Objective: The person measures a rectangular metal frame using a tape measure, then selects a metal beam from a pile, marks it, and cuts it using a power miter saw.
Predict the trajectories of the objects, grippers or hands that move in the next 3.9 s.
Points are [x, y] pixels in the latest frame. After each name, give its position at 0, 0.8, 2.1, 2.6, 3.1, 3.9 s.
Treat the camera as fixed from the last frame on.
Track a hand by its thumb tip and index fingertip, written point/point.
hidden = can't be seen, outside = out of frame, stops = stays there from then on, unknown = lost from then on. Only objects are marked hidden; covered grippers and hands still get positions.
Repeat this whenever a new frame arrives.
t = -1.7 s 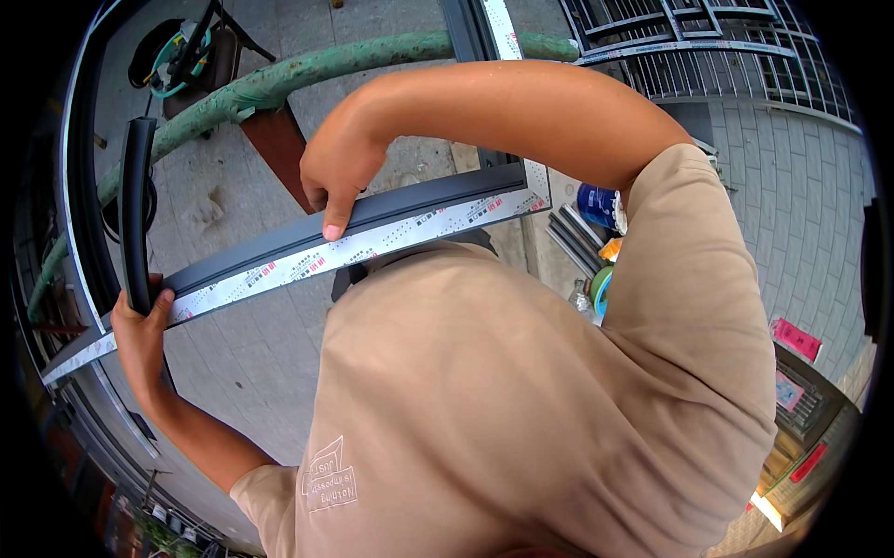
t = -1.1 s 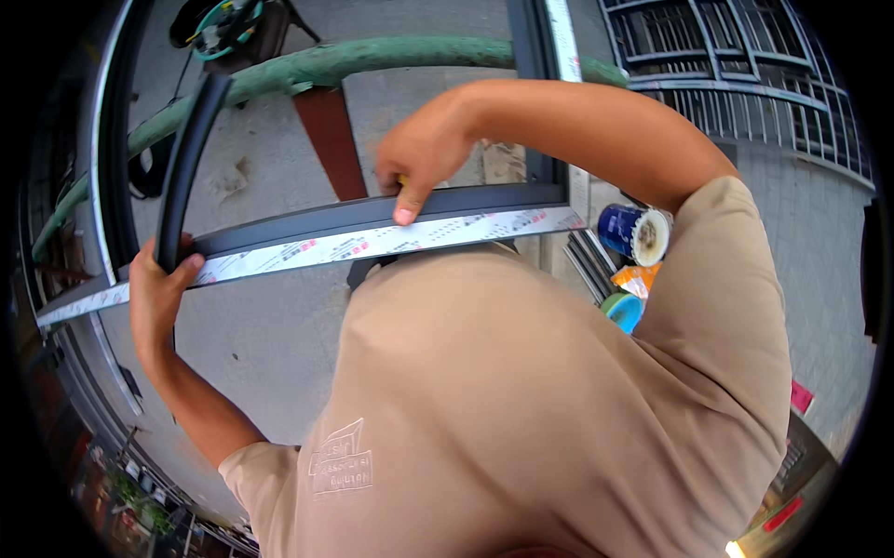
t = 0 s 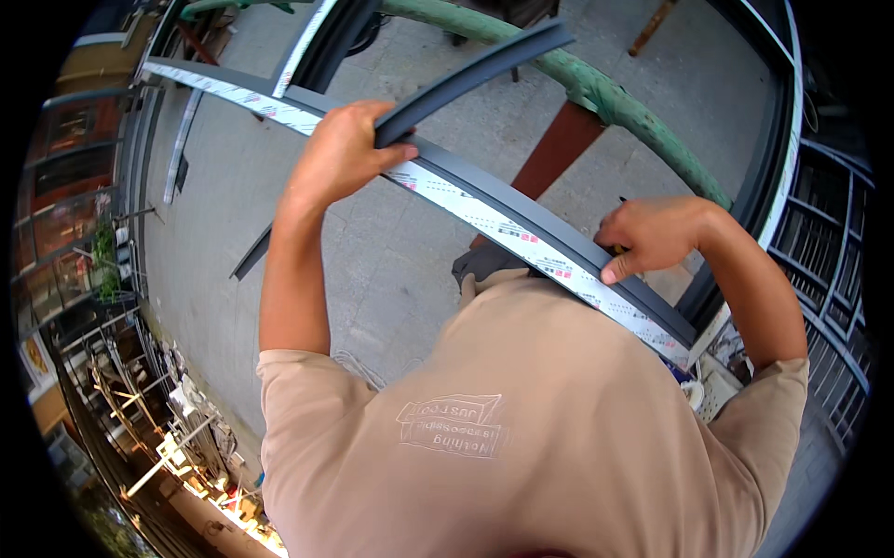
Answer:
long dark grey metal strip: [374, 137] [374, 158] [490, 197] [493, 212] [775, 176] [743, 38]
yellow tape measure: [617, 248] [667, 196] [795, 323] [799, 274] [822, 229] hidden
left hand: [409, 153]/[394, 139] [400, 197]/[398, 137] [518, 227]/[504, 193] [515, 245]/[506, 211] [768, 178]/[783, 153] [760, 38]/[716, 8]
right hand: [603, 282]/[618, 259] [637, 240]/[652, 192] [786, 321]/[784, 303] [791, 274]/[786, 261] [835, 204]/[804, 195] [822, 180]/[821, 174]

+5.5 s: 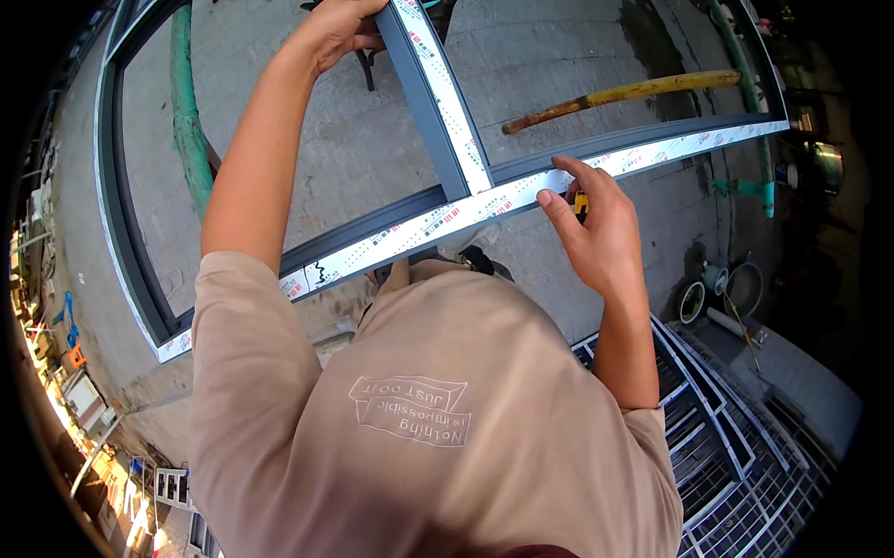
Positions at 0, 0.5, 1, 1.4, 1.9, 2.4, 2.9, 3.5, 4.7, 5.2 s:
long dark grey metal strip: [388, 25] [391, 25] [381, 11] outside outside [386, 9] [389, 15] [390, 13] [383, 4] [383, 4]
yellow tape measure: [578, 204] [578, 205] [576, 207] [579, 207] [575, 204] [575, 203] [575, 205] [577, 206] [539, 254] [543, 234]
left hand: outside outside [394, 1]/outside [402, 1]/outside [406, 2]/outside outside outside [411, 4]/outside unknown
right hand: [544, 195]/[562, 165] [544, 197]/[564, 166] [545, 202]/[562, 167] [548, 201]/[563, 168] [546, 198]/[562, 170] [541, 196]/[560, 166] [539, 197]/[559, 164] [546, 196]/[563, 165] [523, 286]/[493, 251] [524, 273]/[492, 233]

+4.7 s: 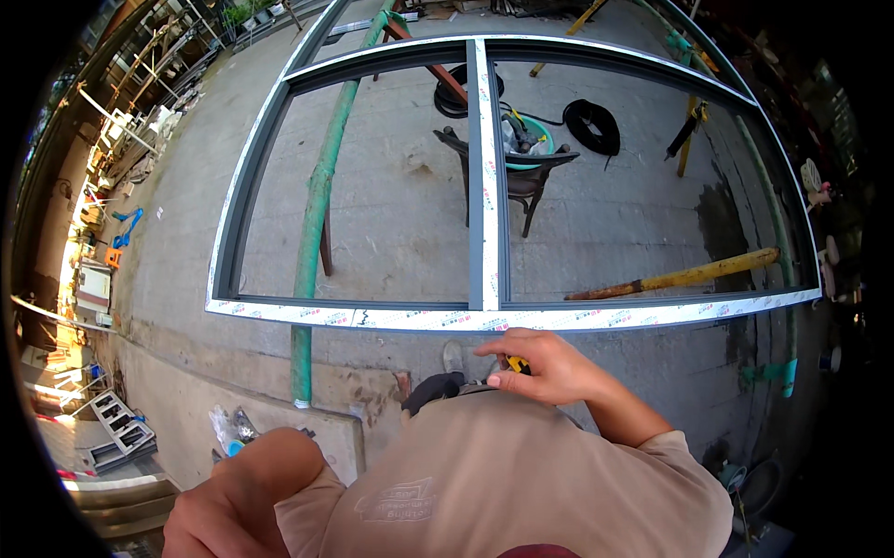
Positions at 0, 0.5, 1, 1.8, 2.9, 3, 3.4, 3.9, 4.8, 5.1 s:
yellow tape measure: [517, 365] [521, 348] [508, 329] [458, 359] hidden hidden [238, 370] [195, 351] [206, 250] [205, 255]
right hand: [494, 382]/[485, 354] [495, 367]/[487, 338] [479, 343]/[474, 321] [437, 385]/[424, 365] [237, 436]/[221, 400] [233, 421]/[222, 385] [227, 384]/[234, 353] [183, 348]/[203, 348] [201, 249]/[208, 254] [219, 246]/[224, 254]

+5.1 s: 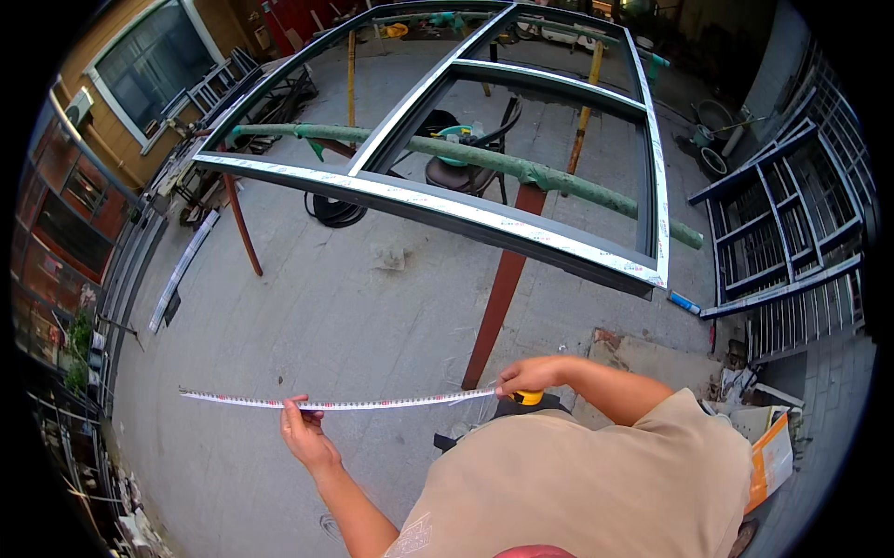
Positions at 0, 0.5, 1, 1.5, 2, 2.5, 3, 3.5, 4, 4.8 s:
yellow tape measure: [527, 396] [565, 387] [603, 389] [592, 414] [601, 375] [619, 376] [606, 415] [625, 369] [610, 411] [615, 411]
left hand: [284, 401]/[305, 397] [433, 224]/[449, 235] [607, 205]/[607, 220] [644, 183]/[644, 197] [642, 181]/[644, 190] [643, 181]/[645, 189] [643, 182]/[644, 190] [642, 173]/[645, 188] [589, 189]/[594, 189] [551, 195]/[569, 182]
right hand: [499, 395]/[503, 400] [550, 369]/[544, 378] [613, 372]/[608, 379] [603, 428]/[600, 434] [610, 400]/[608, 407] [621, 396]/[621, 403] unknown

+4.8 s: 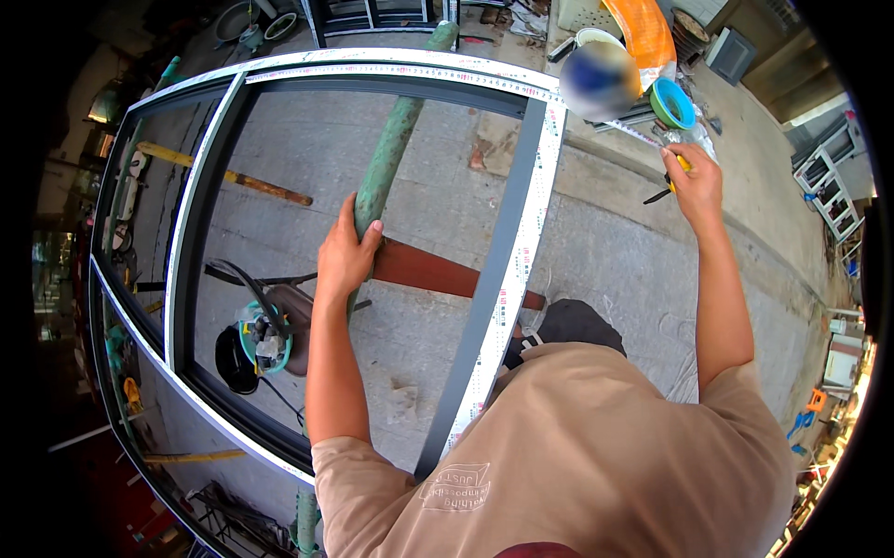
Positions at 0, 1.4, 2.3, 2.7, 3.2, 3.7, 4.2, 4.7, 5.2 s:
yellow tape measure: [677, 170] [597, 467] outside [512, 556] [510, 555] [509, 555] [509, 554] [545, 529] [505, 554]
left hand: [378, 225]/[353, 195] [274, 423]/[250, 400] [258, 404]/[263, 400] [257, 407]/[263, 400] [254, 406]/[260, 397] stops
right hand: [667, 154]/[671, 151] [579, 449]/[585, 447] [545, 513]/[550, 511] stops

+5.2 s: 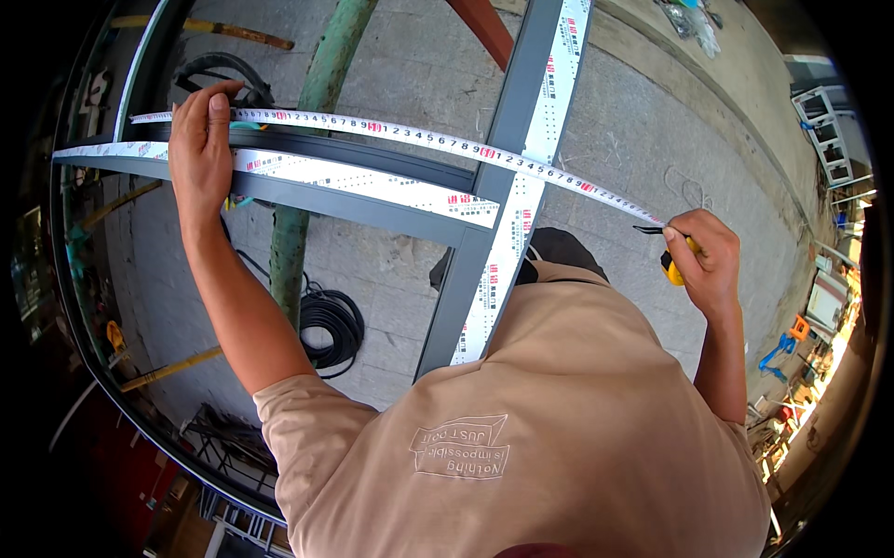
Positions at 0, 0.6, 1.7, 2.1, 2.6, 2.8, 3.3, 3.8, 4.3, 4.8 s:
yellow tape measure: [677, 265] [678, 266] [672, 273] [672, 271] [677, 277] [687, 265] [742, 82] outside outside outside
left hand: [221, 91]/[235, 85] [228, 95]/[236, 93] [235, 97]/[234, 98] [234, 95]/[235, 95] [226, 96]/[229, 92] [211, 95]/[186, 77] [216, 124]/[167, 114] [204, 173]/[159, 182] [205, 179]/[161, 186] [202, 193]/[159, 194]
right hand: [671, 232]/[674, 234] [672, 236]/[676, 238] [669, 243]/[672, 244] [669, 242]/[672, 243] [662, 241]/[664, 245] [670, 226]/[667, 238] [727, 46]/[725, 61] outside outside outside

